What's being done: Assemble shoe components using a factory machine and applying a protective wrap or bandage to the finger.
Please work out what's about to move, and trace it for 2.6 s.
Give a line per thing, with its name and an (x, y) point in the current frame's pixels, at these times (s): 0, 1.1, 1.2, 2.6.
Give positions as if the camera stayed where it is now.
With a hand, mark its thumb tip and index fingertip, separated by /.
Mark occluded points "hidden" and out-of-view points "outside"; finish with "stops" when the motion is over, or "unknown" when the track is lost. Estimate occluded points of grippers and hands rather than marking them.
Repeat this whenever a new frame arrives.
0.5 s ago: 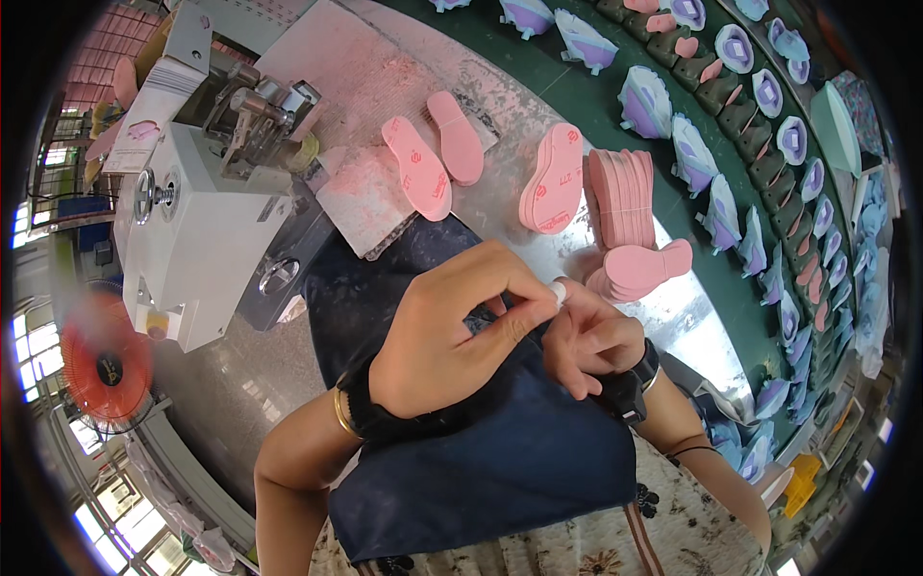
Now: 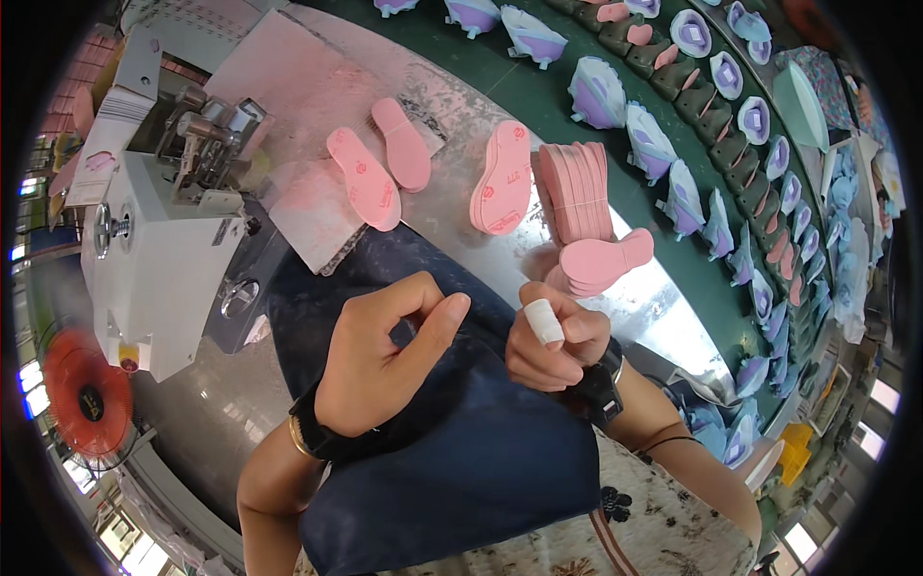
white finger bandage: (544, 321) (528, 342) (526, 342) (529, 323)
left hand: (455, 306)/(433, 332) (533, 381)/(514, 373) (532, 380)/(510, 372) (507, 364)/(506, 350)
right hand: (573, 318)/(557, 342) (537, 359)/(519, 356) (535, 360)/(518, 355) (538, 347)/(521, 342)

